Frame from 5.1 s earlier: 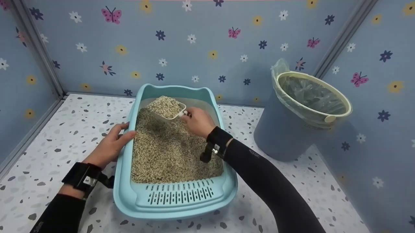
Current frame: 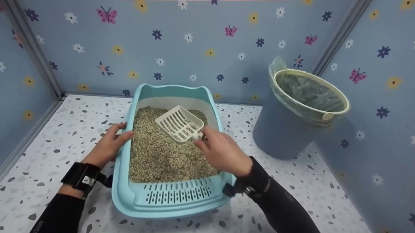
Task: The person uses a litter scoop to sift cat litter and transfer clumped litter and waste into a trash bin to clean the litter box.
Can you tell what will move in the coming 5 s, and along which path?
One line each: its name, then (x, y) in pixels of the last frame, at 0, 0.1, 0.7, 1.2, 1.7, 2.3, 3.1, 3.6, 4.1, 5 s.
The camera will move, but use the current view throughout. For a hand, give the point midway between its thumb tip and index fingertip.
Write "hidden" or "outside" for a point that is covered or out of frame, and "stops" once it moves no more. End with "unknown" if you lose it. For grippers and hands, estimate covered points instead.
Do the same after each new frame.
beige slotted litter scoop: (184, 127) (184, 128) (189, 135) (217, 108) (291, 71) (305, 79) (300, 84) (283, 67) (185, 121) (168, 140)

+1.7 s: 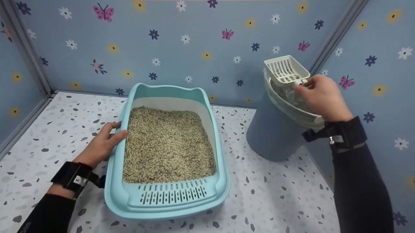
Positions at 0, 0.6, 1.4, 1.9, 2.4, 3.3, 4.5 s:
beige slotted litter scoop: (289, 72) (301, 82) (295, 86) (282, 68) (189, 115) (167, 137) (192, 151)
left hand: (119, 123) (120, 122) (119, 123) (119, 123) (119, 123) (118, 123) (117, 146)
right hand: (291, 87) (310, 92) (307, 98) (286, 87) (196, 125) (176, 145) (205, 118)

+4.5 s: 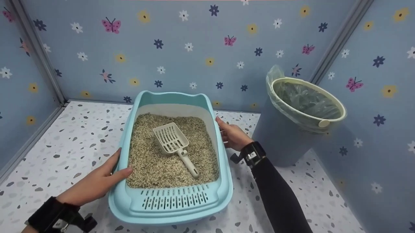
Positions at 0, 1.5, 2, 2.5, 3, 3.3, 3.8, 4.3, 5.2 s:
light blue litter box: (172, 157) (164, 161) (164, 162) (170, 162) (171, 160) (170, 156) (172, 156) (172, 158) (175, 160)
left hand: (122, 152) (104, 144) (96, 170) (105, 145) (105, 171) (105, 150) (101, 163) (100, 144) (116, 136)
right hand: (209, 123) (224, 141) (227, 125) (234, 147) (229, 137) (232, 149) (230, 131) (231, 150) (230, 146)

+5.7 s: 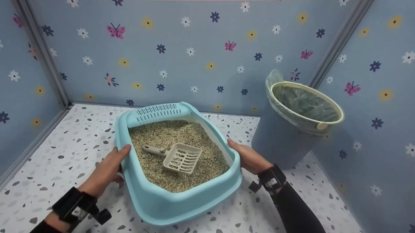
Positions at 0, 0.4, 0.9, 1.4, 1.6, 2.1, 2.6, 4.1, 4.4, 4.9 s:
beige slotted litter scoop: (177, 157) (177, 157) (177, 157) (177, 157) (172, 158) (178, 163) (171, 158) (176, 122) (181, 125) (184, 125)
left hand: (123, 137) (130, 139) (130, 136) (132, 136) stops
right hand: (219, 141) (218, 142) (215, 136) (166, 144) (162, 149) (173, 151) (185, 138) (190, 126) (195, 126) (203, 127)

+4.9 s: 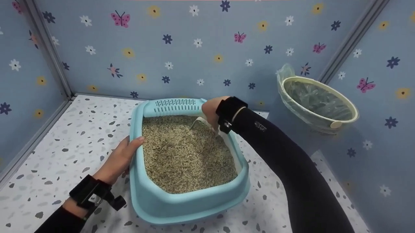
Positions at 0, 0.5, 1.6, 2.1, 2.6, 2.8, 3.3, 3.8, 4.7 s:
beige slotted litter scoop: (200, 124) (197, 135) (169, 143) (162, 140) (169, 129) (176, 122) (192, 119) (200, 123) (204, 124)
right hand: (211, 122) (203, 130) (170, 141) (172, 140) (183, 133) (188, 129) (203, 128) (213, 131) (216, 131)

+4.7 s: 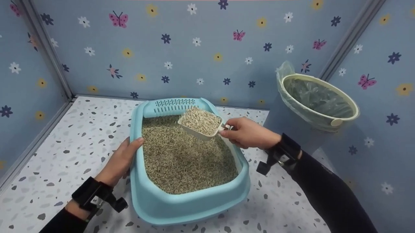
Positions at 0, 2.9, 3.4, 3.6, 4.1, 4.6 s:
beige slotted litter scoop: (204, 124) (203, 129) (205, 130) (205, 130) (210, 135) (212, 130)
right hand: (215, 131) (217, 139) unknown

